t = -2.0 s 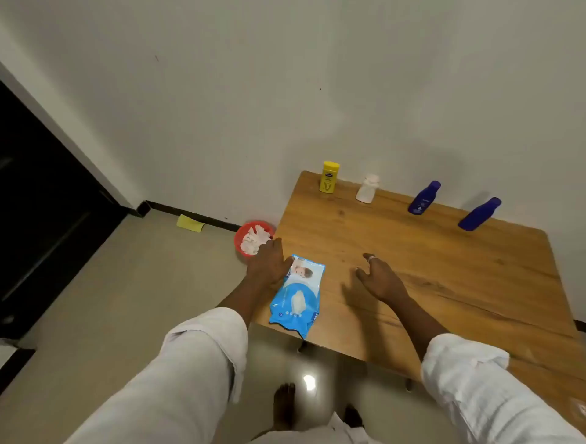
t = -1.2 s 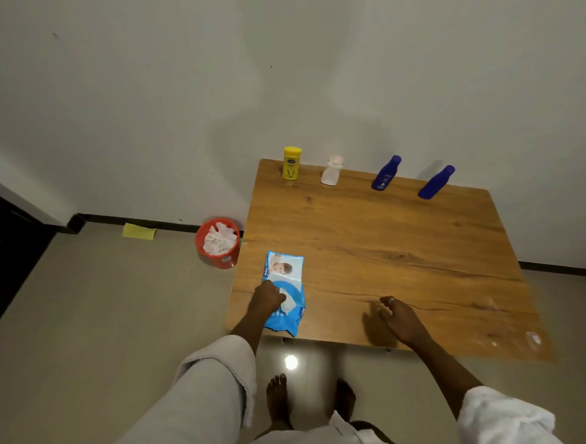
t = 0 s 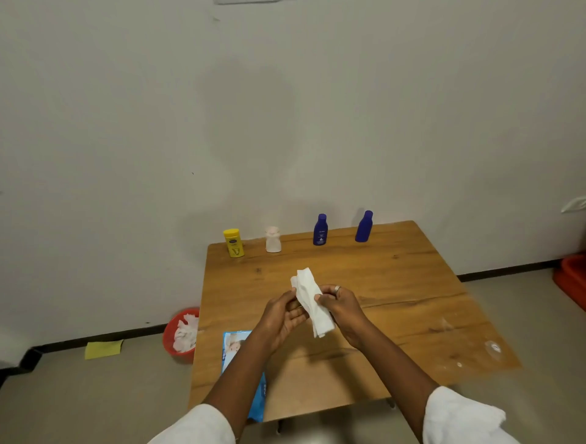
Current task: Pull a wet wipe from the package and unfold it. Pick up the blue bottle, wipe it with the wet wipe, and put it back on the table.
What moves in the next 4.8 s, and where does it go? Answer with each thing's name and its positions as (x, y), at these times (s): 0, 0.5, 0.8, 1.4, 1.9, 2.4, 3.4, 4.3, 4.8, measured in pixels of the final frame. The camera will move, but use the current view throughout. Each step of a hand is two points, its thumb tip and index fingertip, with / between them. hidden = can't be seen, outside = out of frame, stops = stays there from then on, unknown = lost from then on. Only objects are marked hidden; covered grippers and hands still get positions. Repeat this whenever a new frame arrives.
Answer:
white wet wipe: (312, 301) (314, 300) (310, 296) (315, 294) (320, 315) (403, 282) (428, 266) (290, 265) (322, 262)
plain blue bottle: (364, 227) (364, 227) (364, 227) (364, 227) (364, 227) (364, 227) (385, 222) (280, 256) (298, 243)
left hand: (297, 292)/(306, 294) (305, 289)/(314, 292) (301, 284)/(309, 286) (302, 282)/(302, 280) (310, 291)/(310, 287) (373, 231)/(368, 233) (376, 205)/(377, 210) (283, 245)/(286, 253) (295, 229)/(299, 240)
right hand: (316, 297)/(313, 293) (314, 290)/(315, 285) (318, 284)/(317, 286) (330, 265)/(322, 272) (321, 297)/(319, 298) (411, 268)/(404, 273) (439, 253)/(427, 257) (303, 287)/(297, 253) (311, 294)/(312, 254)

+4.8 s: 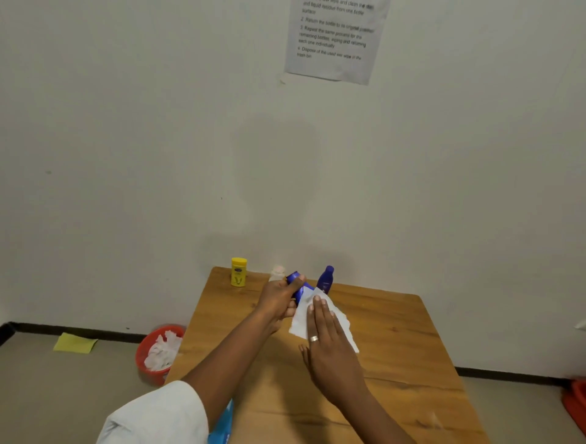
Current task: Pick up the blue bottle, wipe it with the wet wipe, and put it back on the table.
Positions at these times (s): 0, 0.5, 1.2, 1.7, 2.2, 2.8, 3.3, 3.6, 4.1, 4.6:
white wet wipe: (322, 318) (343, 314) (357, 306) (348, 308) (339, 293) (341, 287) (350, 297) (368, 294) (363, 322) (359, 336)
plain blue bottle: (303, 291) (321, 286) (336, 306) (326, 300) (329, 289) (334, 293) (340, 301) (358, 294) (357, 289) (361, 296)
left hand: (304, 277)/(304, 289) (322, 271)/(321, 283) (329, 275)/(329, 283) (325, 290)/(327, 297) (335, 288)/(340, 292) (334, 281)/(340, 288) (332, 280)/(335, 286) (354, 272)/(355, 268) (358, 271)/(357, 262) (366, 279)/(362, 270)
right hand: (303, 348)/(314, 307) (317, 343)/(332, 300) (334, 319)/(339, 312) (344, 345)/(344, 305) (341, 307)/(348, 282) (331, 306)/(346, 276) (343, 314)/(353, 284) (368, 290)/(357, 294) (390, 299)/(360, 301) (372, 307)/(354, 309)

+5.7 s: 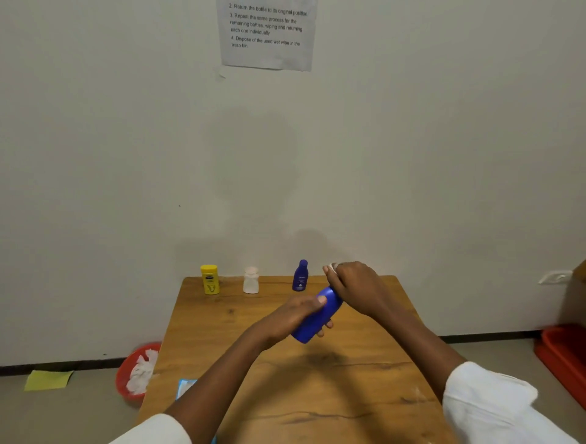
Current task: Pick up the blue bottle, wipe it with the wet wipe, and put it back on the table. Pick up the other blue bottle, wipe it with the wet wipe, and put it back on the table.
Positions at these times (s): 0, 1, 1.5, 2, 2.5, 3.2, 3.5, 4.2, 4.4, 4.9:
white wet wipe: (332, 268) (350, 305) (323, 281) (317, 349) (336, 323) (363, 279) (358, 280) (358, 289) (359, 291) (372, 314)
plain blue bottle: (317, 316) (327, 303) (305, 292) (282, 294) (316, 310) (355, 269) (352, 273) (349, 281) stops
left hand: (326, 299)/(331, 306) (336, 313)/(329, 299) (304, 290)/(304, 284) (282, 291)/(283, 285) (314, 308)/(317, 299) (351, 274)/(350, 266) (347, 277)/(347, 269) (341, 286)/(340, 277) (336, 289)/(332, 280) (309, 279)/(296, 264)
right hand: (325, 268)/(333, 283) (337, 267)/(345, 288) (324, 268)/(315, 269) (317, 318)/(318, 332) (321, 309)/(334, 317) (361, 272)/(367, 275) (357, 276)/(360, 278) (363, 287)/(363, 290) (364, 287)/(364, 290) (380, 312)/(380, 317)

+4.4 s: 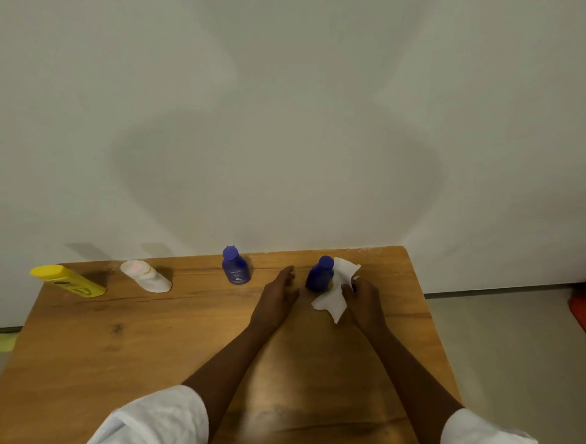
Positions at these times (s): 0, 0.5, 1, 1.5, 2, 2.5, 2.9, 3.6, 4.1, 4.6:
white wet wipe: (336, 290) (353, 333) (290, 426) outside outside outside outside hidden hidden outside
blue Nivea lotion bottle: (235, 266) (235, 265) (196, 363) (163, 413) outside outside outside outside outside hidden
left hand: (297, 289)/(293, 269) (245, 278)/(226, 247) (194, 328)/(203, 329) outside outside outside (20, 430)/outside outside outside unknown
right hand: (346, 285)/(345, 288) (368, 331)/(366, 340) (304, 407)/(298, 413) outside outside outside outside unknown

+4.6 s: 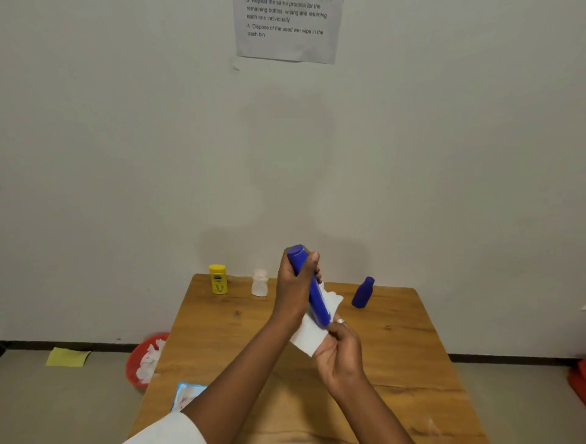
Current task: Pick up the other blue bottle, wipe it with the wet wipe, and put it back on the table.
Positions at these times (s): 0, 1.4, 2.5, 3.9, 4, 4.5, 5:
white wet wipe: (315, 325) (328, 352) (344, 297) (359, 326) (362, 329) (342, 313) (306, 286)
blue Nivea lotion bottle: (310, 287) (317, 300) (331, 325) (315, 338) (313, 347) (313, 317) (300, 295)
left hand: (316, 254)/(313, 258) (317, 298)/(316, 289) (335, 319)/(337, 306) (329, 317)/(356, 342) (329, 331)/(353, 349) (308, 307)/(310, 301) (303, 288)/(311, 292)
right hand: (322, 320)/(321, 305) (329, 317)/(329, 323) (334, 269)/(333, 285) (332, 272)/(333, 298) (329, 283)/(335, 303) (347, 299)/(343, 284) (309, 302)/(306, 275)

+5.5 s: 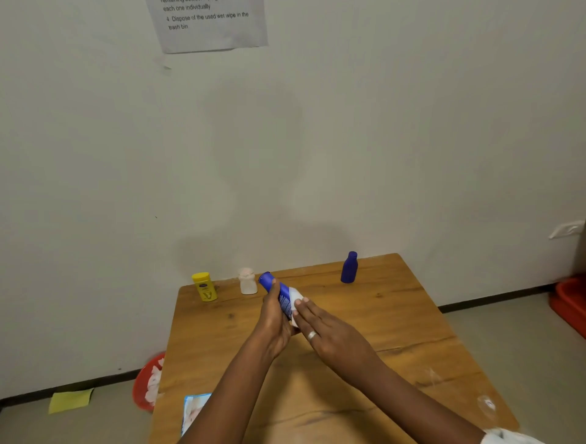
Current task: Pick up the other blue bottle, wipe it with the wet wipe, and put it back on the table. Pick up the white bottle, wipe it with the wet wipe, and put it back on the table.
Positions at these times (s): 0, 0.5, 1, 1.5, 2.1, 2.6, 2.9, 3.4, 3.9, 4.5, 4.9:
white wet wipe: (295, 303) (337, 334) (312, 347) (305, 289) (306, 257) (309, 262) (310, 264) (322, 272) (326, 314) (270, 268) (248, 287)
blue Nivea lotion bottle: (281, 298) (291, 301) (277, 290) (283, 290) (295, 261) (300, 266) stops
small white bottle: (247, 281) (247, 281) (247, 281) (247, 281) (247, 281) (247, 281) (247, 281) (247, 281) (248, 279) (272, 300) (245, 299)
left hand: (278, 280)/(296, 293) (293, 283)/(295, 286) (271, 282)/(273, 276) (280, 284)/(277, 273) (294, 262)/(291, 253) (296, 268)/(296, 259) (297, 270)/(297, 260) (276, 280)/(277, 281) (257, 284)/(242, 273) (264, 293)/(269, 289) (239, 294)/(248, 290)
right hand: (314, 345)/(295, 313) (341, 303)/(334, 300) (300, 311)/(294, 315) (285, 282)/(289, 275) (302, 259)/(302, 255) (307, 265)/(306, 263) (308, 267)/(307, 266) (315, 264)/(318, 256) (330, 307)/(327, 303) (278, 280)/(272, 269) (241, 326)/(250, 285)

